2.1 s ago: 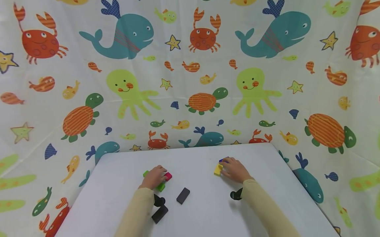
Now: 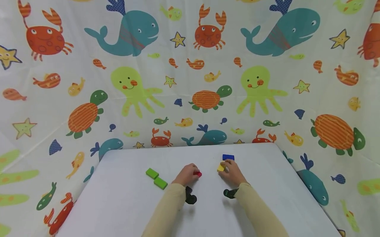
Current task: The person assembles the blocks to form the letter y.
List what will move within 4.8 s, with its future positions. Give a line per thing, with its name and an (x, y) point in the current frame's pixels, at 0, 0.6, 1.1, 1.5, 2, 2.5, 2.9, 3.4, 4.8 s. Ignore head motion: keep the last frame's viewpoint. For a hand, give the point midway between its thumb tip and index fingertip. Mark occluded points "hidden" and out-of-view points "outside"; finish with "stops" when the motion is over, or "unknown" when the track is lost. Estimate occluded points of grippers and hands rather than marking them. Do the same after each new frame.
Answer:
small red cube: (198, 174) (202, 173) (206, 174) (207, 174) stops
left hand: (196, 176) (200, 175) (204, 176) (205, 177) stops

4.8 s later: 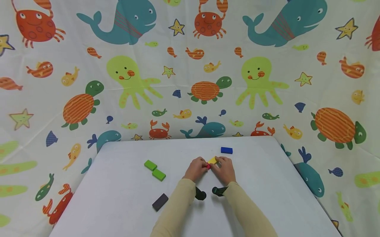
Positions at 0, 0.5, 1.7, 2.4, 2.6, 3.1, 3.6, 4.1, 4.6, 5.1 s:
right hand: (210, 162) (224, 152) (224, 149) (222, 149) (220, 150) (219, 150) (217, 153) stops

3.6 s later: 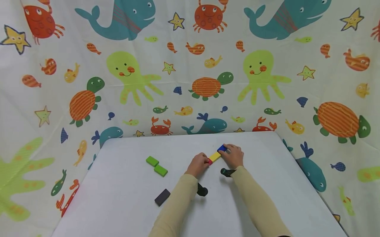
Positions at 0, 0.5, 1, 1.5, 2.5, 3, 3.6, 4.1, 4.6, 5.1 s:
left hand: (207, 166) (207, 166) (207, 165) (206, 166) (207, 166) (207, 166) (206, 165) (184, 155) (148, 162) (150, 163)
right hand: (219, 148) (219, 148) (219, 149) (219, 150) (220, 150) (220, 150) (219, 150) (219, 151) (207, 159) (206, 161)

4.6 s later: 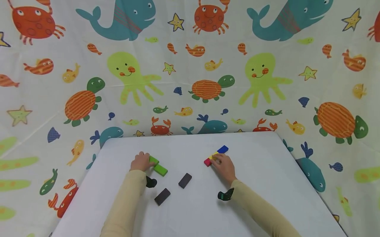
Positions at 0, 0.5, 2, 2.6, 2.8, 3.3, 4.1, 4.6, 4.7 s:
green block: (153, 161) (154, 162) (165, 156) (193, 153) (194, 154) (199, 154) (202, 156) stops
left hand: (148, 163) (150, 165) (161, 159) (189, 153) (192, 154) (195, 154) (199, 156) stops

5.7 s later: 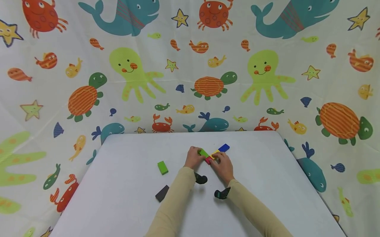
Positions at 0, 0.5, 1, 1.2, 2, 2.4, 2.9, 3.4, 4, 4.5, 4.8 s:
green block: (163, 167) (163, 167) (163, 167) (162, 167) (171, 158) (175, 154) (178, 153) (183, 151) (186, 149) (193, 146) (194, 146)
left hand: (200, 154) (193, 151) (160, 164) (160, 167) (168, 157) (170, 155) (175, 154) (179, 152) (183, 149) (188, 147) (189, 146)

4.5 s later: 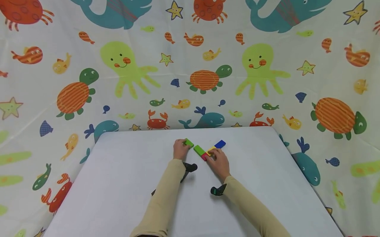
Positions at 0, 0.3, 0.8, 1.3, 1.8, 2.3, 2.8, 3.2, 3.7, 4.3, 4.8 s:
left hand: (184, 143) (186, 143) (187, 143) (187, 143) (188, 143) (188, 143) (184, 144) (178, 163) (178, 177) (180, 173) (182, 172)

